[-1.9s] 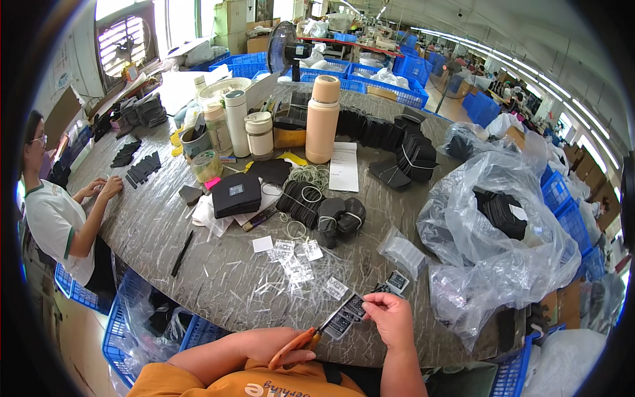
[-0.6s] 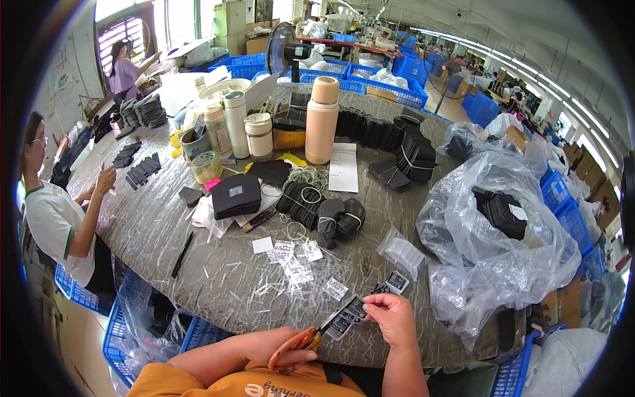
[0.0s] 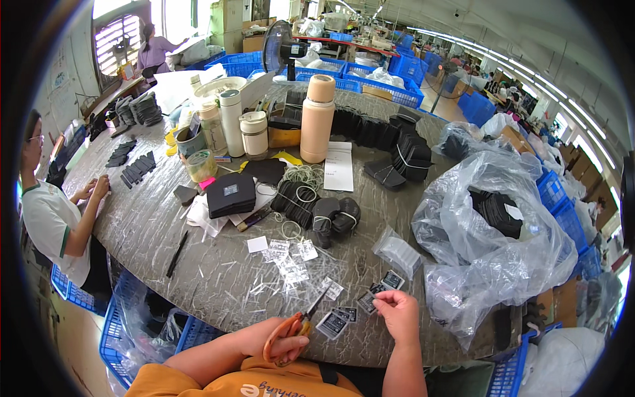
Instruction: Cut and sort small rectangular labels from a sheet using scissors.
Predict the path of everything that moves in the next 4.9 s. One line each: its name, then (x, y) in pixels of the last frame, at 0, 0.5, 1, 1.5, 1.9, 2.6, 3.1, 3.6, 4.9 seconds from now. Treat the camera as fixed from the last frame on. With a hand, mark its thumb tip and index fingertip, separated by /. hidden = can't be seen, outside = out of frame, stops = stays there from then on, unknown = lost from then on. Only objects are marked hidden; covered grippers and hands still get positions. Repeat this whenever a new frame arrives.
orange-handled scissors: (299, 324) (299, 322) (299, 323) (304, 332) (308, 336) (310, 340) (310, 340) (309, 340) (306, 331)
small black printed label: (369, 302) (385, 296) (385, 296) (385, 296) (385, 296) (385, 296) (385, 296) (385, 296) hidden
small black printed label: (346, 315) (346, 315) (346, 314) (346, 317) (357, 309) (351, 310) (351, 311) (351, 310) (385, 296)
left hand: (310, 342)/(293, 355) (309, 339)/(295, 352) (310, 340)/(298, 349) (312, 350)/(297, 354) (314, 355)/(301, 359) (316, 360)/(305, 366) (317, 359)/(302, 366) (315, 360)/(301, 364) (316, 350)/(300, 361)
right hand: (377, 300)/(378, 297) (395, 296)/(399, 294) (343, 325)/(353, 319) (349, 323)/(358, 318) (361, 309)/(365, 307) (354, 309)/(358, 302) (353, 310)/(356, 302) (352, 310)/(355, 302) (384, 300)/(397, 296)

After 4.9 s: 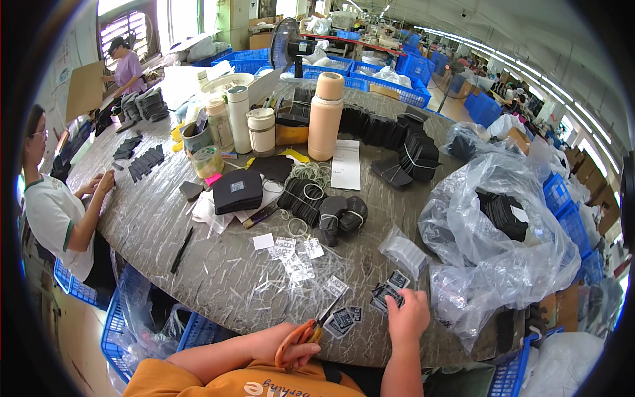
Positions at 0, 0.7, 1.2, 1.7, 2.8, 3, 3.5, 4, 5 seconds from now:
small black printed label: (352, 314) (360, 312) (356, 303) hidden (355, 303) (357, 303) (383, 298) (388, 296) hidden
left hand: (321, 348)/(304, 359) (316, 353)/(303, 359) (326, 355)/(311, 361) (329, 356)/(312, 362) (329, 354)/(313, 366) (327, 352)/(314, 367) (327, 347)/(312, 364) stops
right hand: (390, 299)/(402, 295) (367, 304)/(369, 304) (368, 297)/(374, 299) unknown

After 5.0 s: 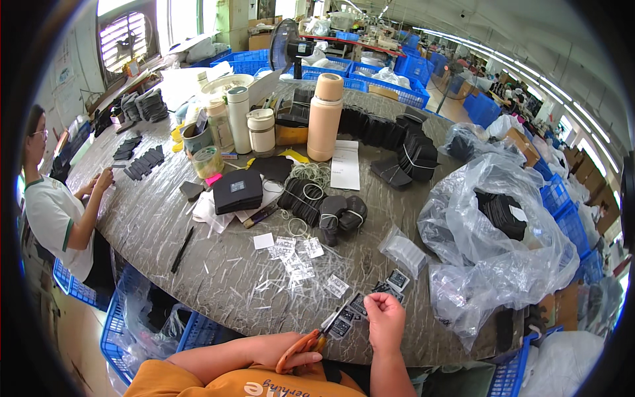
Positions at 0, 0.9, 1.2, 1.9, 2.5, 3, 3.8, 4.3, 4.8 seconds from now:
orange-handled scissors: (316, 338) (317, 337) (317, 337) (317, 333) (308, 326) (307, 327) (316, 337) stops
small black printed label: (358, 305) (356, 306) (356, 305) (355, 308) (388, 301) (388, 298) hidden hidden hidden
left hand: (324, 357)/(309, 363) (324, 357)/(310, 362) (323, 358)/(308, 363) (325, 352)/(307, 365) (319, 343)/(307, 357) (320, 344)/(305, 357) (324, 356)/(311, 360) stops
right hand: (367, 299)/(370, 298) (363, 300)/(365, 298) (363, 300)/(365, 299) (362, 301)/(364, 300) (390, 299)/(396, 297) (352, 319)/(357, 318) (365, 299)/(367, 298) stops

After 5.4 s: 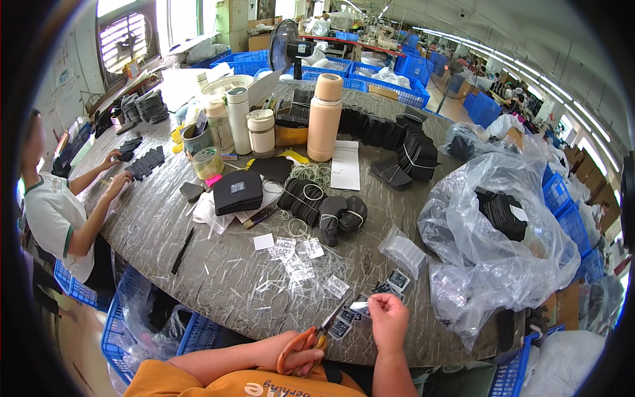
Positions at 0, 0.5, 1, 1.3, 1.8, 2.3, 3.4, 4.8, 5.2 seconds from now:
orange-handled scissors: (316, 334) (310, 331) (308, 330) (310, 335) (312, 339) (313, 338) (314, 338) (300, 318) (311, 336)
small black printed label: (361, 307) (394, 293) (388, 296) (388, 296) hidden hidden hidden hidden hidden
small black printed label: hidden (353, 312) (351, 316) (351, 315) (360, 304) (355, 307) (354, 306) (391, 296) (391, 296)
small black printed label: hidden hidden hidden hidden hidden hidden hidden (352, 322) (367, 306)
left hand: (325, 354)/(306, 367) (322, 348)/(308, 364) (319, 347)/(305, 355) (318, 354)/(306, 358) (319, 358)/(308, 363) (320, 357)/(308, 361) (321, 357)/(307, 368) (310, 336)/(302, 349) (318, 353)/(306, 362)
right hand: (370, 299)/(371, 299) (399, 295)/(406, 292) (348, 326)/(356, 322) (356, 318)/(361, 315) (366, 303)/(370, 299) (360, 305)/(364, 301) (360, 304)/(363, 301) (347, 326)/(357, 320) (362, 306)/(366, 302)

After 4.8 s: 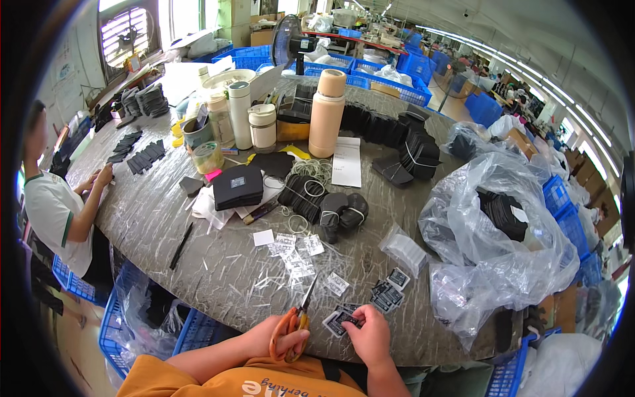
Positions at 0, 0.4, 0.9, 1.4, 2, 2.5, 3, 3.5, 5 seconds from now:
orange-handled scissors: (299, 316) (310, 333) (312, 336) (312, 337) (312, 336) (313, 335) (313, 334) (314, 334) (305, 318)
small black printed label: (350, 320) (366, 304) (355, 303) (354, 304) (354, 304) (355, 304) (356, 302) (355, 305) (387, 294)
left hand: (309, 334)/(300, 347) (317, 352)/(304, 360) (320, 355)/(306, 359) (320, 356)/(307, 359) (320, 355)/(306, 361) (319, 355)/(303, 364) (321, 353)/(305, 366) (322, 353)/(302, 366) (315, 336)/(304, 350)
right hand: (346, 323)/(356, 318) (361, 304)/(365, 300) (356, 305)/(362, 295) (355, 306)/(359, 294) (355, 306)/(359, 295) (356, 305)/(360, 294) (355, 304)/(359, 293) (354, 310)/(356, 298) (347, 321)/(356, 319)

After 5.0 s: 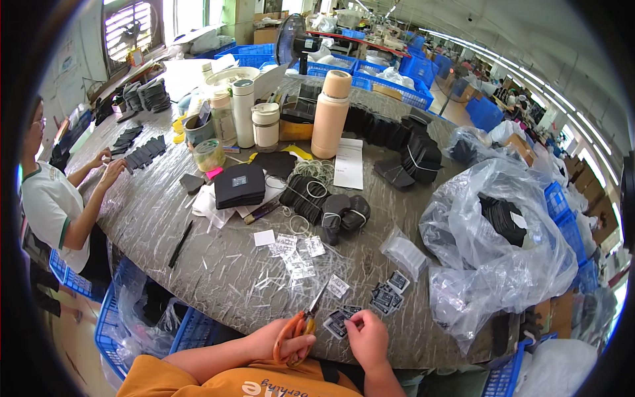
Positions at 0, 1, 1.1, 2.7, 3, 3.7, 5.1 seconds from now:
orange-handled scissors: (306, 320) (313, 338) (313, 338) (313, 336) (311, 328) (308, 287) (307, 330)
small black printed label: (351, 317) (354, 304) (354, 304) hidden (355, 305) (387, 295) (387, 295)
small black printed label: hidden hidden hidden hidden hidden (347, 323) (360, 305)
left hand: (316, 337)/(304, 351) (320, 357)/(309, 363) (320, 357)/(309, 363) (322, 354)/(307, 367) (322, 347)/(310, 361) (321, 315)/(314, 301) (315, 349)/(301, 343)
right hand: (347, 323)/(355, 321) (364, 301)/(365, 301) (363, 302)/(365, 301) unknown

